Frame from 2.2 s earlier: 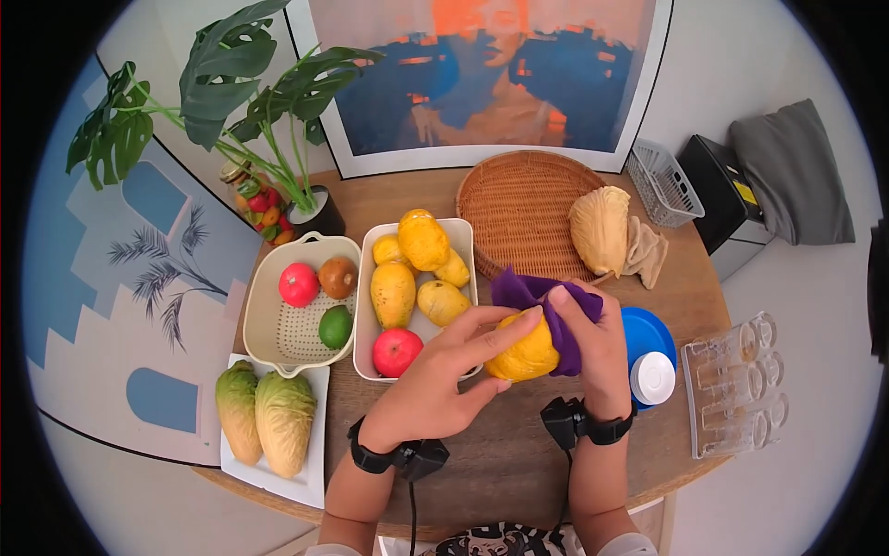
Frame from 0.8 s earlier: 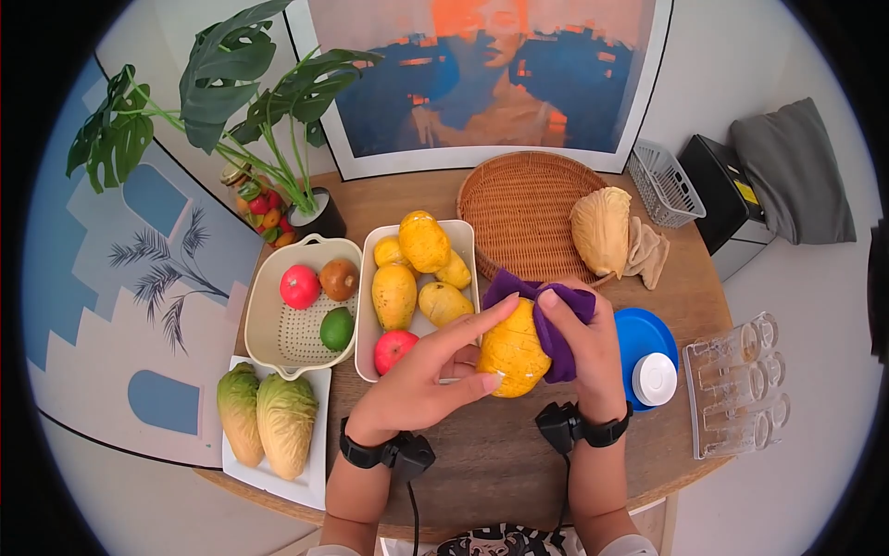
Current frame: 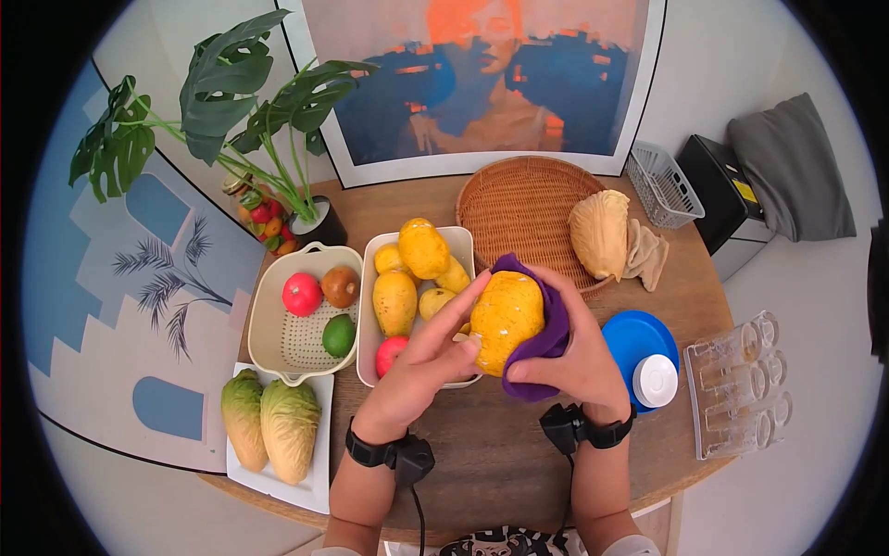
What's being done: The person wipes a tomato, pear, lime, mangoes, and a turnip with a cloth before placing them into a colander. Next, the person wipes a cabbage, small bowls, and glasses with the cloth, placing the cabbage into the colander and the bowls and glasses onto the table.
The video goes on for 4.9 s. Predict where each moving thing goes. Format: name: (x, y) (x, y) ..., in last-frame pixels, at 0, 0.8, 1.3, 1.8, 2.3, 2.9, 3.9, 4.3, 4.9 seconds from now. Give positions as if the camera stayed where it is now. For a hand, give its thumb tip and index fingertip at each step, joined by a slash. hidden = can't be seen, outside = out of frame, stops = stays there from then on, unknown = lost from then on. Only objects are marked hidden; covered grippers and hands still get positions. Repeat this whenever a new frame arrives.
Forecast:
yellow mango: (506, 321) (520, 338) (512, 315) (539, 339) (501, 304) (509, 320) (530, 344) (506, 311) (519, 342)
purple cloth: (545, 331) (563, 310) (549, 324) (576, 299) (537, 317) (551, 303) (565, 301) (538, 324) (561, 312)
left hand: (480, 342)/(481, 282) (521, 394)/(511, 288) (513, 370)/(484, 275) (531, 397)/(516, 295) (497, 338)/(473, 268) (505, 356)/(490, 274) (522, 373)/(516, 299) (490, 338)/(481, 280) (519, 374)/(506, 288)
right hand: (506, 371)/(526, 269) (560, 290)/(549, 285) (503, 380)/(531, 265) (566, 297)/(566, 285) (496, 363)/(529, 265) (524, 323)/(538, 271) (564, 285)/(556, 290) (494, 379)/(530, 263) (546, 309)/(551, 294)

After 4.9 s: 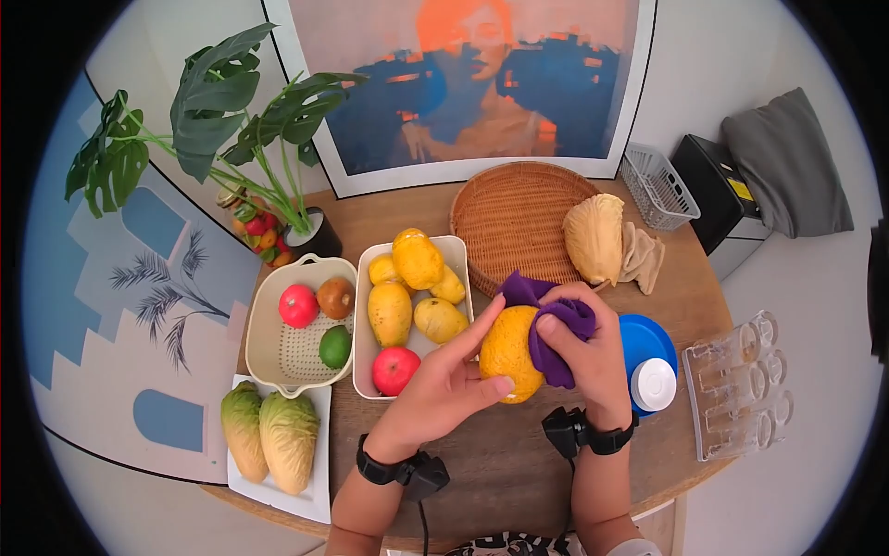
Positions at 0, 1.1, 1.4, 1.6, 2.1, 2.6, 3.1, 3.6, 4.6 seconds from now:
yellow mango: (513, 353) (513, 357) (508, 343) (507, 348) (488, 324) (495, 325) (513, 361) (492, 332) (515, 343)
purple cloth: (554, 321) (549, 320) (539, 325) (548, 318) (536, 332) (539, 334) (551, 327) (536, 333) (551, 342)
left hand: (512, 384)/(498, 299) (503, 397)/(517, 326) (498, 384)/(504, 311) (500, 387)/(507, 312) (475, 352)/(456, 283) (476, 343)/(466, 291) (507, 396)/(500, 307) (498, 381)/(470, 283) (510, 386)/(492, 295)
right hand: (539, 319)/(544, 304) (546, 310)/(537, 318) (524, 330)/(525, 317) (540, 312)/(532, 312) (495, 392)/(513, 278) (497, 384)/(516, 282) (538, 323)/(530, 308) (508, 344)/(516, 296) (517, 375)/(524, 286)

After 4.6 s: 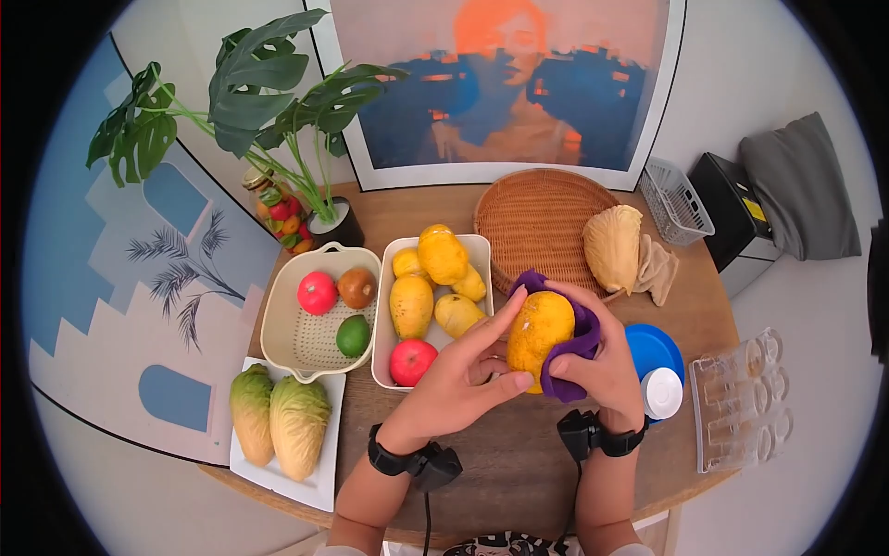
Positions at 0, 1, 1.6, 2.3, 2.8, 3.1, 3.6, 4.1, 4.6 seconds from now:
yellow mango: (540, 338) (537, 327) (546, 357) (542, 339) (535, 318) (522, 344) (303, 321) (310, 335) (310, 335)
purple cloth: (575, 339) (569, 334) (582, 317) (580, 324) (562, 337) (576, 322) (557, 324) stops
left hand: (534, 379)/(521, 292) (522, 358)/(507, 285) (531, 390)/(537, 314) (527, 364)/(522, 298) (520, 349)/(509, 291) (504, 376)/(509, 303) (313, 321)/(283, 294) (463, 371)/(466, 333) (468, 365)/(458, 329)
right hand: (542, 368)/(552, 285) (522, 387)/(554, 279) (582, 308)/(578, 300) (557, 337)/(570, 294) (526, 362)/(554, 288) (579, 305)/(576, 307) (565, 309)/(567, 301) (564, 310)/(565, 303) (555, 316)/(557, 305)

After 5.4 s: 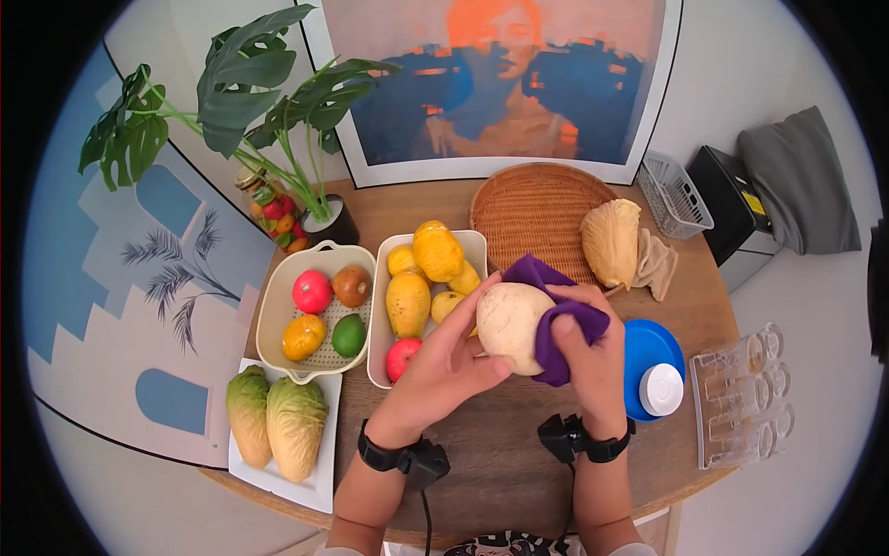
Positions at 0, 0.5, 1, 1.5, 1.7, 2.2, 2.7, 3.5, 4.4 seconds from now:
purple cloth: (561, 317) (538, 326) (536, 319) (542, 325) (550, 322) (555, 333) (559, 335) (554, 332) (553, 322)
round white turnip: (514, 328) (510, 330) (503, 340) (513, 326) (522, 340) (518, 328) (523, 334) (520, 323) (533, 361)
left hand: (516, 360)/(501, 277) (514, 379)/(508, 283) (507, 384)/(520, 304) (513, 373)/(494, 293) (518, 386)/(521, 299) (515, 378)/(496, 280) (508, 382)/(501, 290) (506, 346)/(494, 283) (517, 401)/(534, 317)
right hand: (548, 318)/(550, 293) (504, 361)/(524, 295) (526, 324)/(527, 297) (510, 354)/(529, 290) (537, 325)/(536, 298) (526, 362)/(531, 283) (525, 375)/(538, 289) (511, 383)/(531, 276) (554, 314)/(539, 316)

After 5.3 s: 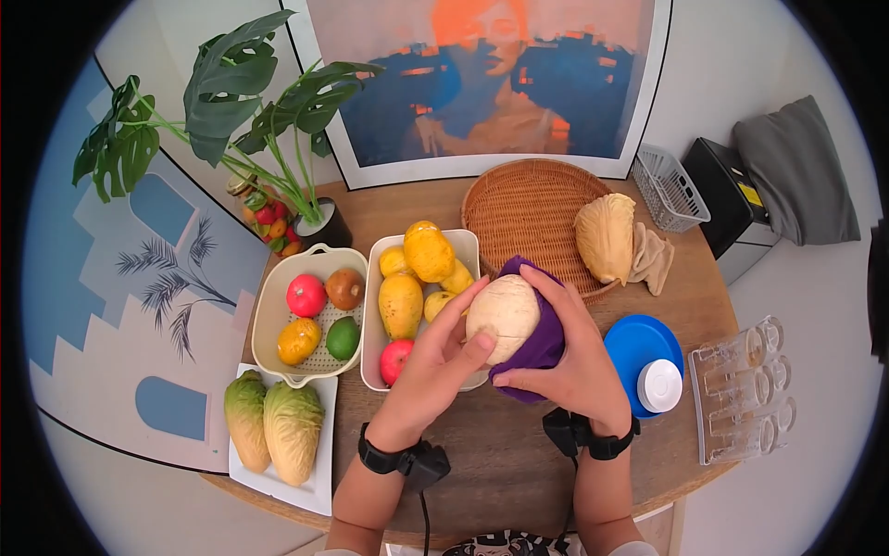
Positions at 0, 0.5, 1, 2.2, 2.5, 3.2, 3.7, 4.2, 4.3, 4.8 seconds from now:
purple cloth: (538, 334) (552, 322) (566, 311) (568, 307) (538, 324) (564, 319) (537, 332) (563, 312) (559, 313) (550, 317)
round white turnip: (503, 318) (516, 332) (526, 345) (525, 332) (505, 314) (533, 369) (501, 316) (533, 351) (528, 352) (512, 320)
left hand: (494, 333)/(486, 283) (504, 360)/(497, 290) (524, 380)/(520, 304) (515, 353)/(495, 282) (488, 331)/(480, 282) (520, 392)/(520, 317) (478, 324)/(477, 284) (520, 382)/(520, 305) (519, 386)/(520, 308) (512, 349)/(496, 285)
right hand: (499, 379)/(525, 270) (522, 351)/(534, 289) (550, 309)/(549, 296) (556, 298)/(558, 289) (492, 372)/(530, 278) (563, 305)/(560, 313) (491, 376)/(525, 273) (563, 298)/(541, 300) (556, 296)/(538, 303) (510, 359)/(537, 282)

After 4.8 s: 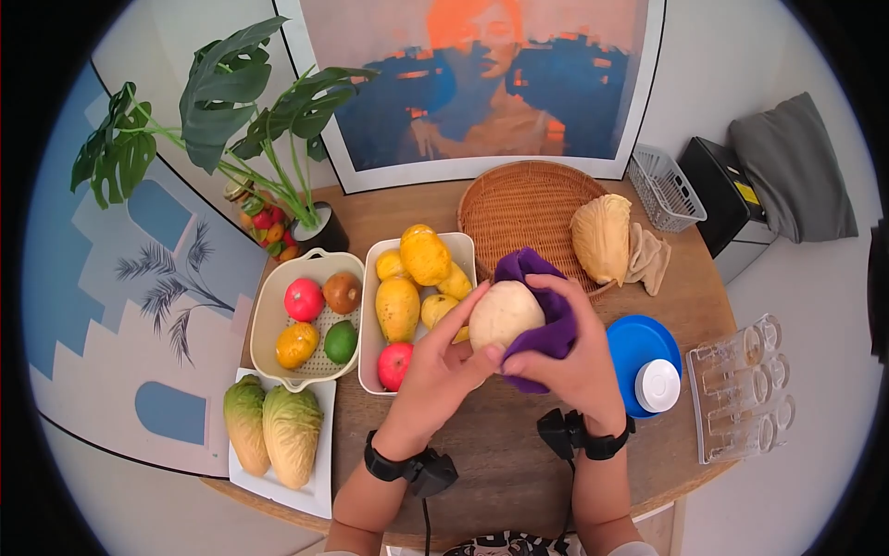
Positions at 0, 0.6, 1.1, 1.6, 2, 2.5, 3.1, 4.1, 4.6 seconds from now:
round white turnip: (507, 322) (524, 353) (517, 342) (494, 320) (524, 366) (501, 316) (523, 347) (507, 321) (525, 361)
left hand: (507, 352)/(491, 288) (517, 385)/(507, 301) (517, 374)/(501, 294) (476, 334)/(470, 282) (513, 398)/(522, 317) (472, 320)/(480, 285) (516, 390)/(518, 307) (484, 329)/(484, 290) (517, 398)/(527, 321)
right hand: (505, 362)/(531, 285) (546, 311)/(540, 305) (529, 320)/(538, 304) (492, 362)/(520, 287) (549, 301)/(534, 308) (494, 371)/(524, 281) (548, 305)/(542, 299) (496, 366)/(522, 294) (548, 309)/(542, 314)

